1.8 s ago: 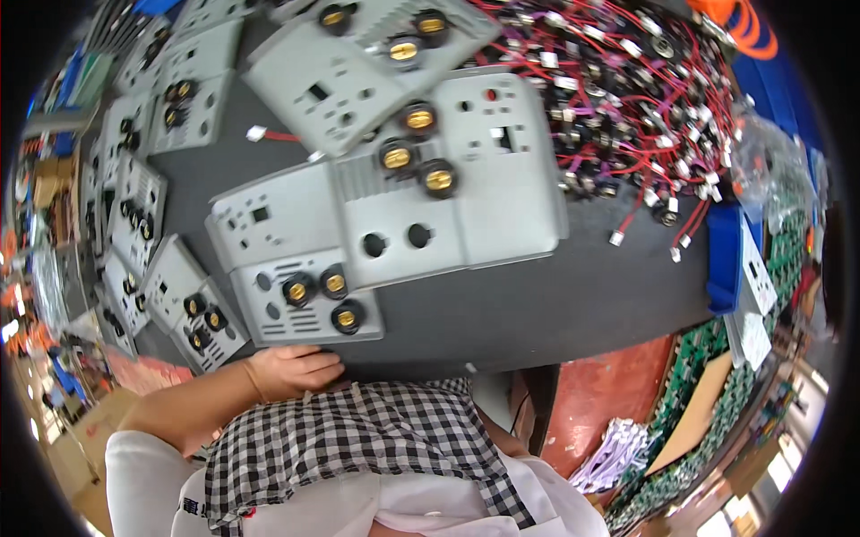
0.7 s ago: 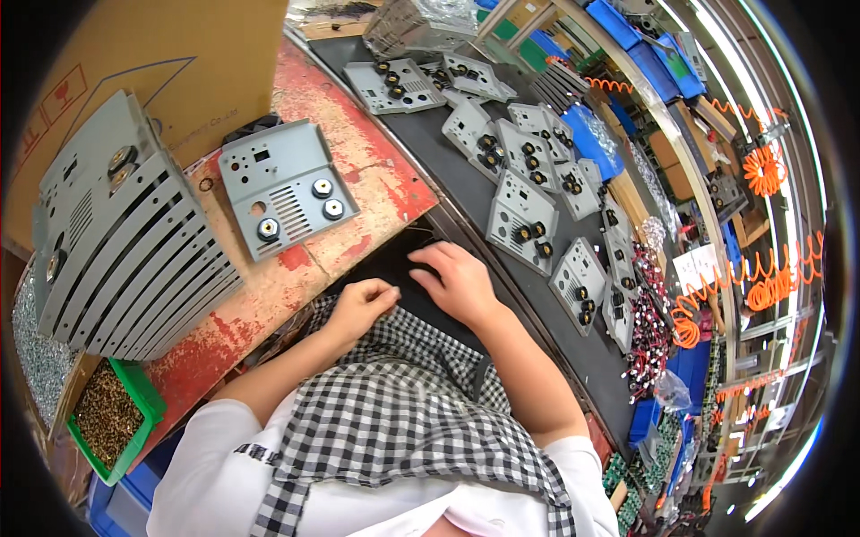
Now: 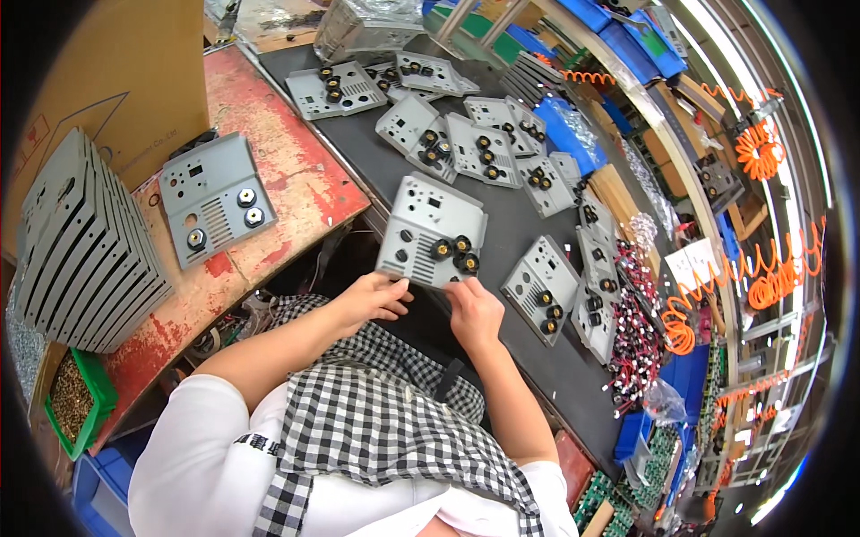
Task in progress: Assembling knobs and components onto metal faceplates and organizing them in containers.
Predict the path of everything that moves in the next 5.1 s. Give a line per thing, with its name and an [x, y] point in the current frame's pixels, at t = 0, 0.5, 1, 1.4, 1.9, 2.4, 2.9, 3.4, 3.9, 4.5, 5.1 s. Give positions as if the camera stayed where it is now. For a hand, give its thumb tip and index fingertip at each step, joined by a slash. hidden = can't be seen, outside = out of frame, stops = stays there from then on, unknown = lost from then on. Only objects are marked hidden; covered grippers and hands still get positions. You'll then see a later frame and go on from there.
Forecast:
gray metal faceplate: [433, 231] [371, 202] [372, 199] [372, 199] [372, 199] [372, 199] [372, 200] [367, 199] [370, 201] stops
black knob with brass center: [468, 263] [400, 219] [408, 238] [431, 260] [411, 264] [392, 268] [401, 248] [398, 241] [395, 237] [395, 247] [399, 251]
black knob with brass center: [462, 244] [370, 203] [340, 198] stops
black knob with brass center: [441, 250] [353, 216] [326, 213] stops
left hand: [403, 282]/[410, 285] [349, 239]/[370, 246] [387, 276]/[385, 259] [415, 267]/[415, 260] [383, 258]/[390, 256] [375, 264]/[380, 267] [380, 251]/[391, 250] [375, 252]/[396, 248] [376, 255]/[392, 249] stops
right hand: [454, 291]/[451, 289] [399, 239]/[403, 220] [393, 249]/[411, 220] [424, 271]/[438, 251] [379, 288]/[380, 267] [389, 279]/[396, 251] [411, 244]/[415, 224] [401, 249]/[397, 228] [403, 251]/[404, 245] [398, 253]/[398, 239] [402, 229]/[413, 225]

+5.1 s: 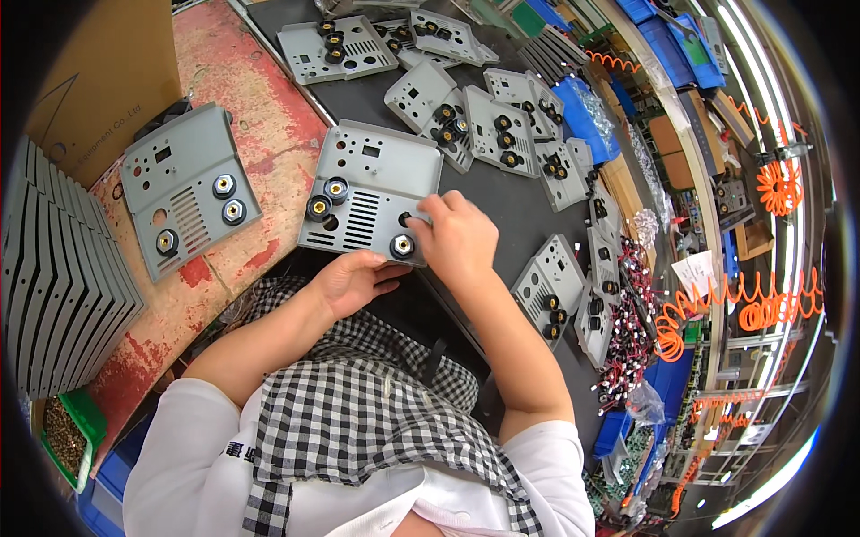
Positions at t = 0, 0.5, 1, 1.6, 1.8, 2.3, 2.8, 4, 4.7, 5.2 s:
black knob with brass center: [336, 189] [333, 189] [380, 220] [424, 255] [414, 261] [390, 275] [398, 229] stops
left hand: [380, 260]/[399, 247] [380, 256]/[397, 248] [368, 271]/[372, 253] [416, 268]/[416, 264] [401, 260]/[414, 258] [369, 272]/[377, 272] [375, 213]/[398, 218] [382, 214]/[400, 217] stops
right hand: [408, 225]/[420, 220] [389, 218]/[395, 203] [376, 242]/[376, 203] [430, 262]/[436, 255] [393, 294]/[400, 258] [398, 282]/[404, 256] [407, 256]/[412, 232] [400, 237]/[412, 224] [403, 220]/[422, 213] [413, 220]/[414, 214]

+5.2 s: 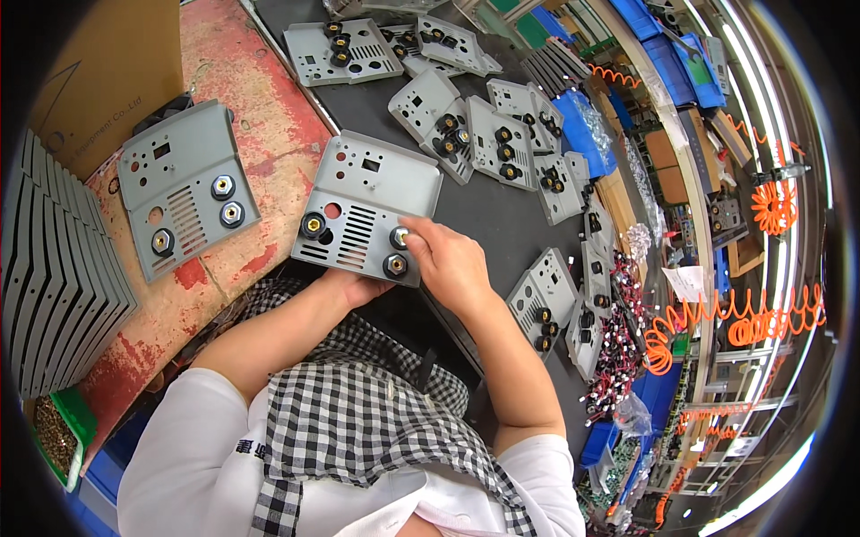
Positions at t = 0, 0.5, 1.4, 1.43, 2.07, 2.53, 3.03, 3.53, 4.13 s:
gray metal faceplate: [368, 207] [369, 198] [370, 201] [370, 201] [370, 201] [370, 210] [370, 214] [391, 223] [384, 217]
black knob with brass center: [400, 238] [403, 234] [404, 235] [404, 235] [406, 233] [407, 232] [408, 240] [413, 244] [420, 248]
black knob with brass center: [313, 224] [319, 222] hidden hidden [331, 276] [332, 251] [339, 261] [349, 274] [342, 267]
left hand: [379, 220]/[402, 225] [366, 287]/[373, 291] [378, 264]/[388, 265] [375, 266]/[386, 267] [312, 267]/[322, 271] [315, 248]/[335, 242] [322, 284]/[337, 260] [334, 302]/[349, 272] [332, 289]/[343, 263]
right hand: [413, 231]/[413, 224] [319, 242]/[320, 203] [366, 320]/[361, 288] [361, 322]/[354, 288] [347, 265]/[353, 236] [355, 265]/[353, 239] [337, 272]/[335, 258] [345, 282]/[360, 263] [359, 279]/[357, 264]

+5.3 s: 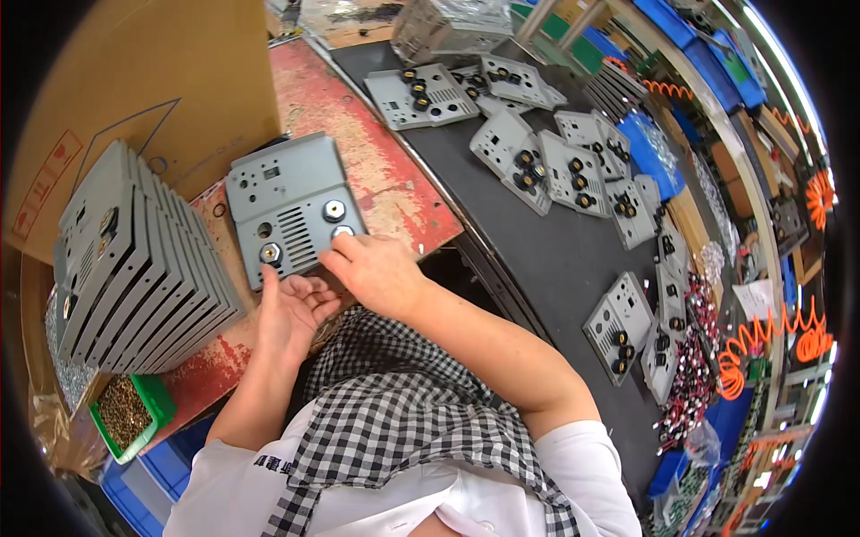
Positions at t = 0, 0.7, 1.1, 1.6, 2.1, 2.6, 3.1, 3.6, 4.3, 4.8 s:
gray metal faceplate: [619, 326] [619, 326] [608, 322] [471, 243] [452, 222] stops
black knob with brass center: [619, 365] [619, 365] [608, 364] [500, 285] [494, 260] [468, 241] [510, 299] [503, 298] [479, 307] [481, 271]
black knob with brass center: [626, 352] [626, 352] [617, 356] [506, 265] [486, 239] [436, 222] stops
black knob with brass center: [619, 338] [619, 338] [614, 340] [487, 248] [409, 219] [412, 218] [414, 220] [414, 220] [414, 220] [408, 219]
left hand: [263, 263]/[302, 291] [346, 276]/[365, 302] [499, 323]/[501, 332] [439, 275]/[462, 279] [421, 254]/[446, 260] [429, 264]/[452, 275] [494, 317]/[498, 302] [490, 299]/[496, 297] [460, 299]/[470, 303] [467, 274]/[481, 269]
right hand: [342, 275]/[335, 261] [525, 321]/[536, 302] [583, 365]/[586, 363] [480, 311]/[474, 303] [487, 273]/[502, 249] [464, 257]/[469, 228] [505, 314]/[512, 281] [500, 307]/[506, 297] [486, 315]/[495, 292] [493, 272]/[492, 255]

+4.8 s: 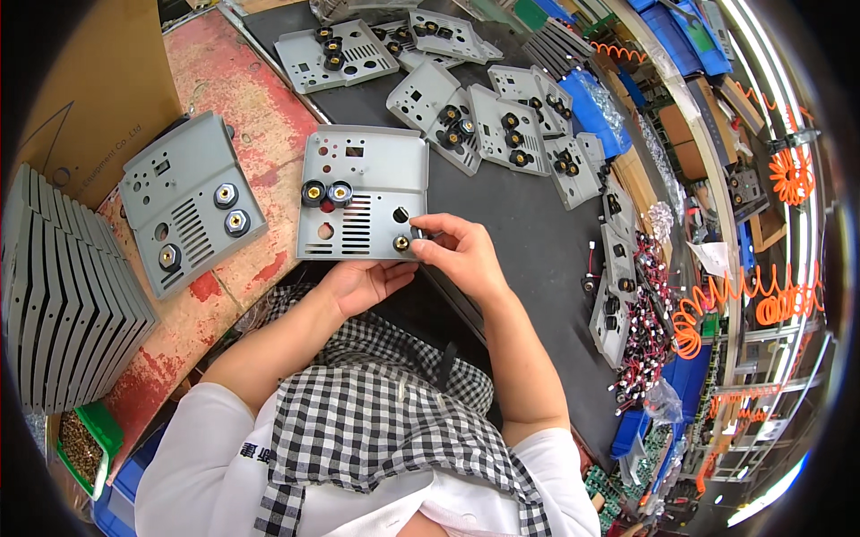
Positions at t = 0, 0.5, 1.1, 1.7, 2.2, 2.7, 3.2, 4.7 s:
black knob with brass center: [340, 193] [340, 193] [341, 194] [340, 195] [342, 195] [341, 194] [341, 195] [419, 271]
left hand: [387, 247]/[404, 240] [381, 254]/[396, 244] [382, 260]/[397, 246] [383, 262]/[398, 248] [384, 261]/[399, 248] [382, 263]/[398, 250] [385, 262]/[403, 248] [403, 263]/[415, 264]
right hand: [414, 245]/[413, 225] [409, 252]/[401, 244] [403, 254]/[394, 236] [404, 251]/[403, 237] [408, 252]/[403, 241] [406, 251]/[407, 240] [421, 236]/[424, 234] [421, 275]/[426, 258]

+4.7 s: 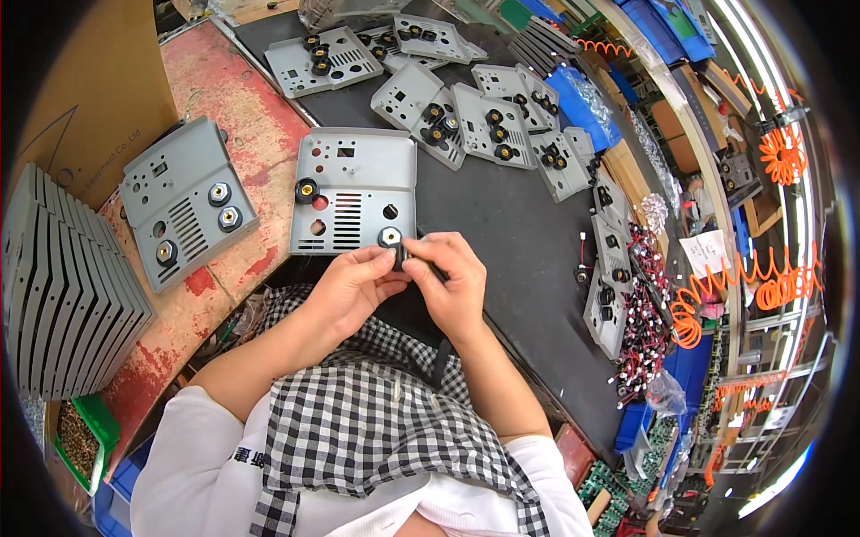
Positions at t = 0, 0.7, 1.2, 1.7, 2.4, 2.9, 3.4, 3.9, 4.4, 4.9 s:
black knob with brass center: [400, 256] [381, 279] [381, 274] [372, 288] [371, 295] [368, 277] [391, 227] [387, 224] [396, 229] [403, 228]
left hand: [388, 253]/[400, 254] [370, 274]/[373, 276] [367, 271]/[371, 274] [363, 286]/[370, 291] [361, 286]/[371, 289] [356, 268]/[363, 267] [368, 213]/[391, 216] [372, 210]/[392, 212] [375, 216]/[396, 214] [379, 214]/[400, 214]
right hand: [406, 264]/[410, 247] [386, 290]/[387, 263] [380, 289]/[386, 259] [396, 314]/[373, 291] [387, 308]/[375, 282] [387, 282]/[389, 254] [399, 252]/[400, 231] [399, 232]/[387, 217] [396, 239]/[393, 222] [401, 213]/[406, 199]

